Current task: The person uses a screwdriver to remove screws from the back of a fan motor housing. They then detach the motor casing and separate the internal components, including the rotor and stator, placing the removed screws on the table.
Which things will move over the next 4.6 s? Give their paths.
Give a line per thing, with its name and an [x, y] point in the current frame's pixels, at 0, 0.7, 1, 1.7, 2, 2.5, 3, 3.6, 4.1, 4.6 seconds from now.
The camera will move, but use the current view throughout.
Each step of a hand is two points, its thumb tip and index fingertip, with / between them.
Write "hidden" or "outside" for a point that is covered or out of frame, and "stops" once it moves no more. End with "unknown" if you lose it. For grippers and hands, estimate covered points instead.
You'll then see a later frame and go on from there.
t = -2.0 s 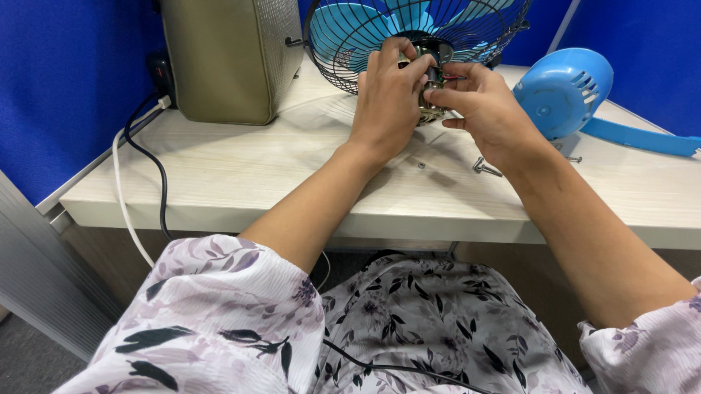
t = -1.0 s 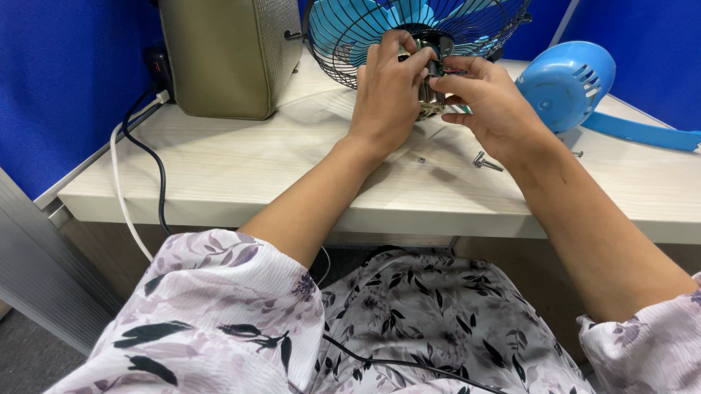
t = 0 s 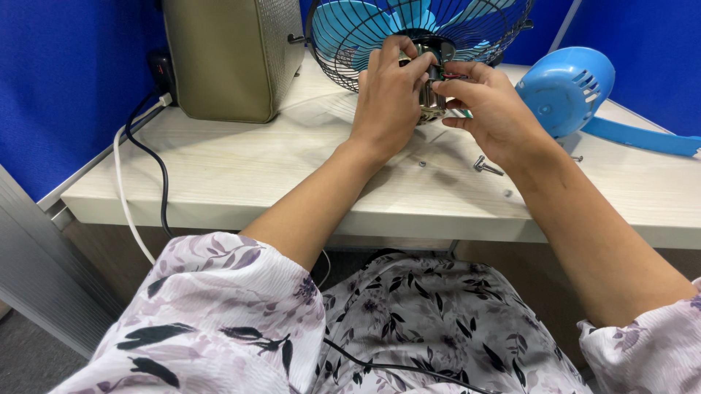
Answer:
blue-bladed fan with wire cage: [415, 27] [426, 57] [412, 55] [416, 25] stops
small hex nut: [508, 194] hidden hidden hidden [421, 156] [431, 162] stops
small hex nut: [479, 170] [479, 170] [479, 170] [479, 170] [479, 170] [479, 170] [479, 170] [479, 170] [470, 168] [421, 165]
right hand: [438, 83]/[438, 69] [528, 279]/[514, 282] [464, 381]/[452, 359] [478, 153]/[472, 143] [435, 157]/[429, 147] [449, 152]/[441, 142] [550, 91]/[546, 89] [500, 165]/[488, 162] [491, 168]/[473, 165] [466, 170]/[444, 151]

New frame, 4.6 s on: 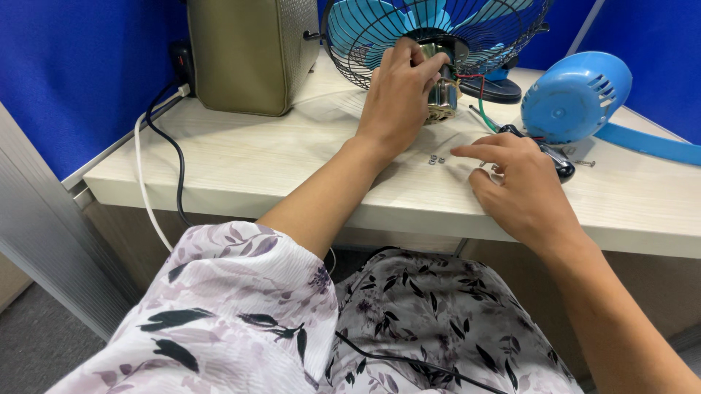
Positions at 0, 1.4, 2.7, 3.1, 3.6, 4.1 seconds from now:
metal motor casing: [440, 95] [441, 89] [444, 91] [435, 98] [427, 91] [415, 95]
long motor screw: hidden [448, 61] hidden hidden hidden [442, 148]
left hand: [434, 80]/[445, 57] [444, 87]/[427, 34] [458, 83]/[436, 30] [413, 67]/[395, 38] [457, 89]/[400, 93] [424, 80]/[400, 97]
right hand: [477, 171]/[456, 152] [458, 61]/[451, 56] [476, 27]/[470, 45] [516, 70]/[508, 81] [439, 143]/[448, 141] [450, 129]/[457, 126]

